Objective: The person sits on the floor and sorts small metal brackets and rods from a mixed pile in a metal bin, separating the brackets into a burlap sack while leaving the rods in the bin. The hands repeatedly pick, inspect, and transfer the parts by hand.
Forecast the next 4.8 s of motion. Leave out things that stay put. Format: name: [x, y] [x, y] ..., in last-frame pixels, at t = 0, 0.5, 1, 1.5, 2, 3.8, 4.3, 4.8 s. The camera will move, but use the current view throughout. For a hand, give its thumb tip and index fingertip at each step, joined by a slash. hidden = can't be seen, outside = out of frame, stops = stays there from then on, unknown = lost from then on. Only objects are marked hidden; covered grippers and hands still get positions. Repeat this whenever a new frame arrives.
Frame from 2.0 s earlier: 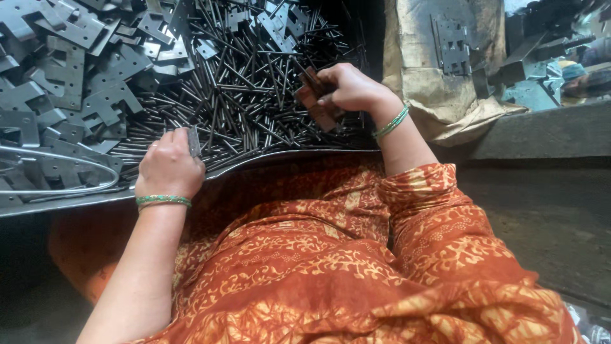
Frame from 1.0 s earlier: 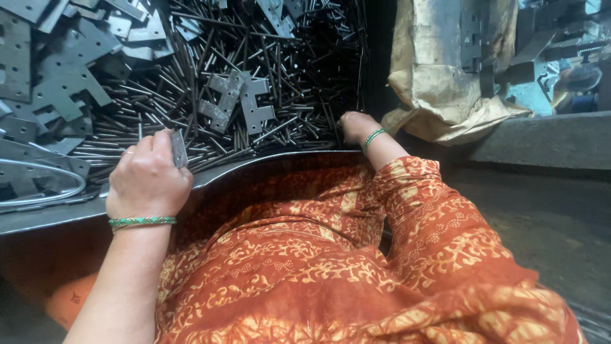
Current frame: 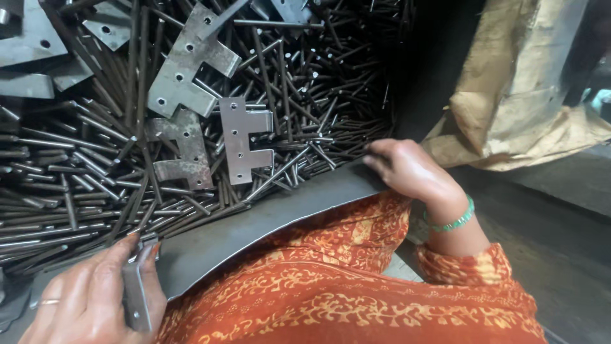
notched steel hinge bracket: [138, 287] [128, 278] [140, 268] [145, 233] hidden [86, 300] [183, 188] [535, 76]
notched steel hinge bracket: [243, 139] [243, 139] [243, 139] [243, 139] [243, 139] [248, 141] [205, 178] [534, 84]
left hand: [138, 254]/[122, 244] [134, 254]/[113, 252] [142, 265]/[120, 267] [158, 239]/[134, 235] [143, 203]/[136, 185] [40, 286]/[58, 254] [130, 203]/[131, 171] [30, 169]/[19, 154]
right hand: [366, 157]/[365, 146] [372, 155]/[378, 159] [346, 137]/[361, 121] [347, 164]/[347, 160] [345, 162]/[345, 155] [268, 158]/[264, 144] [260, 219]/[242, 188] [530, 100]/[538, 87]

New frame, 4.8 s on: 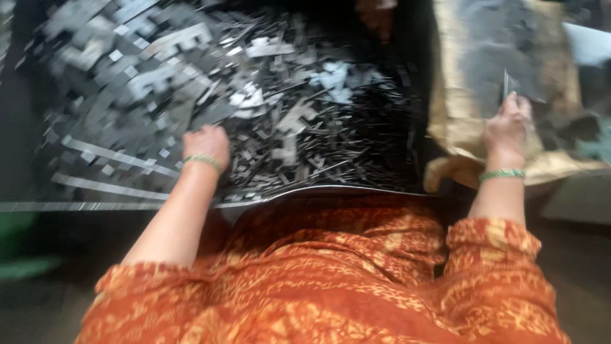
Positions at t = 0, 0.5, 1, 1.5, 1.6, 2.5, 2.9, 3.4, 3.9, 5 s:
notched steel hinge bracket: hidden hidden [341, 122] [360, 145] [358, 143] [337, 140] [344, 146] [341, 146] [339, 146] [346, 145]
flat notched steel bracket: hidden [218, 133] [217, 138] [210, 138] [225, 131] [176, 133] [58, 87] outside hidden hidden
left hand: [216, 142]/[213, 138] [194, 124]/[195, 116] [224, 150]/[215, 138] [211, 152]/[204, 137] [231, 163]/[222, 137] [179, 138]/[170, 122] [71, 97]/[59, 80] outside outside [169, 88]/[149, 64]
right hand: [511, 106]/[515, 98] [293, 135]/[268, 119] [340, 120]/[340, 114] [359, 144]/[362, 139] [359, 144]/[361, 139] [338, 142]/[341, 130] [341, 147]/[344, 138] unknown

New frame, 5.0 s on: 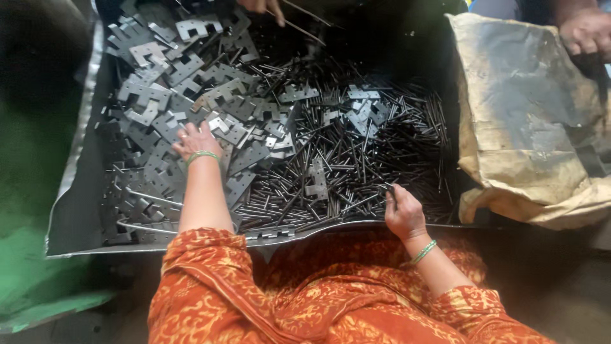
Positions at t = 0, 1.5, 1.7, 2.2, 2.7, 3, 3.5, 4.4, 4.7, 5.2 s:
tarnished steel hinge bracket: [317, 179] [317, 179] [317, 179] [317, 179] [317, 179] [317, 179] [370, 197] [334, 188] [322, 217] [412, 151]
notched steel hinge bracket: [387, 188] [353, 179] [312, 211] [496, 133] [546, 139] [546, 139] hidden hidden hidden hidden
notched steel hinge bracket: hidden [277, 205] [306, 209] [491, 132] [536, 136] [536, 136] hidden hidden hidden hidden
notched steel hinge bracket: hidden hidden hidden hidden [242, 174] [237, 186] [295, 189] [293, 208] [314, 225] [407, 155]
left hand: [218, 141]/[202, 122] [283, 187]/[288, 176] [303, 178]/[318, 184] [241, 190]/[220, 178] [247, 184]/[233, 172] [237, 160]/[234, 160] [285, 199]/[284, 196] [317, 213]/[310, 191] [304, 199]/[321, 195] [273, 208]/[251, 188]
right hand: [389, 193]/[392, 185] [346, 193]/[343, 177] [321, 216]/[310, 193] [488, 148]/[495, 126] [369, 162]/[366, 143] [315, 203]/[311, 169] [387, 193]/[390, 187] [349, 202]/[344, 189] [331, 224]/[311, 222] [425, 164]/[418, 153]

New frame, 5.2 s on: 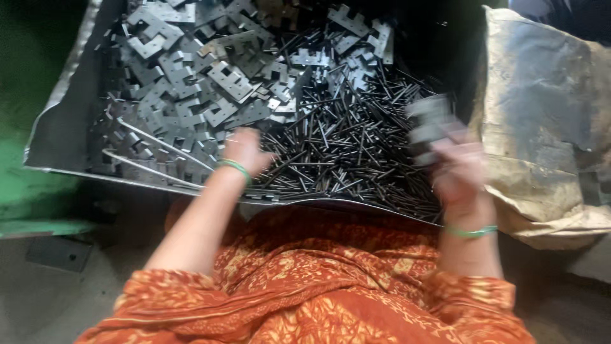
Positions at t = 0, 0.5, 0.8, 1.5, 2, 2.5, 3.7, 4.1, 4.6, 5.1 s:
bent metal wire tongs: [162, 156] [162, 156] [162, 156] [162, 156] [162, 156] [162, 156] [175, 134] [253, 116] [329, 86] [323, 36]
notched steel hinge bracket: hidden [248, 149] [254, 124] [239, 129] [226, 133] [292, 166] [537, 125] stops
notched steel hinge bracket: hidden hidden hidden hidden [356, 106] [323, 142] [545, 126] stops
left hand: [278, 161]/[260, 136] [248, 164]/[236, 135] [256, 133]/[250, 117] [262, 154]/[259, 149] [235, 144]/[233, 141] [275, 136]/[301, 140] [138, 108]/[150, 115] [265, 105]/[211, 85] [350, 159]/[341, 108] [227, 125]/[213, 112]
right hand: [442, 144]/[437, 131] [530, 138]/[544, 119] [401, 153]/[399, 132] [306, 87]/[295, 83] [364, 133]/[367, 108] [337, 155]/[337, 155] [472, 138]/[473, 130] [326, 170]/[341, 120] [352, 134]/[380, 96] [332, 74]/[362, 42]

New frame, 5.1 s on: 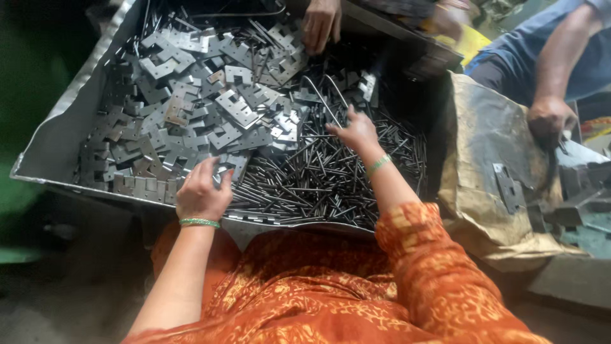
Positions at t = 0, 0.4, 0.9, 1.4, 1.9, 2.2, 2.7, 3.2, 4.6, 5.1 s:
bent metal wire tongs: [330, 103] [327, 117] [348, 187] [317, 123] [331, 197] [346, 210] [341, 130] [348, 188] [194, 166] [158, 182]
left hand: [229, 172]/[216, 159] [227, 172]/[218, 165] [227, 174]/[221, 167] [229, 174]/[221, 171] [230, 177]/[222, 174] [233, 176]/[227, 173] [233, 178]/[226, 177] [237, 177]/[231, 176] [292, 221]/[282, 198] [280, 194]/[283, 188]
right hand: [326, 130]/[353, 105] [346, 144]/[354, 115] [356, 220]/[370, 180] [326, 146]/[343, 116] [360, 231]/[365, 193] [368, 251]/[377, 212] [350, 159]/[369, 133] [379, 226]/[381, 196] [241, 198]/[248, 151] [351, 209]/[329, 197]

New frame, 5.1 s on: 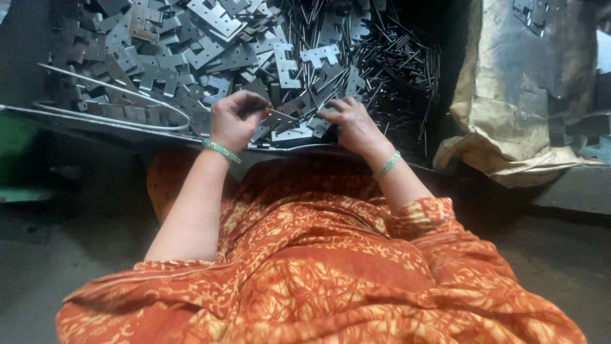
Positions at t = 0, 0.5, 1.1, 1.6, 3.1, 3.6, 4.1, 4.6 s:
notched steel hinge bracket: [267, 117] [231, 84] [291, 104] [280, 132] [312, 120] [542, 74] [527, 99] [527, 99]
notched steel hinge bracket: [323, 121] [331, 119] [368, 95] [357, 110] [335, 116] [546, 76] [534, 100] [534, 100]
notched steel hinge bracket: hidden hidden hidden hidden hidden hidden [253, 92] [291, 122]
notched steel hinge bracket: hidden hidden hidden [327, 129] [327, 129] [327, 129] [327, 129] [344, 132]
left hand: [263, 113]/[266, 106] [192, 66]/[206, 66] [279, 115]/[280, 106] [278, 119]/[290, 109] [306, 126]/[310, 107] [242, 131]/[217, 85] [237, 88]/[231, 80] [282, 120]/[284, 109]
right hand: [347, 127]/[322, 115] [341, 122]/[340, 116] [376, 102]/[370, 101] [358, 122]/[372, 95] [352, 131]/[352, 103] [540, 98]/[550, 68] [347, 135]/[334, 116] [348, 133]/[347, 125]

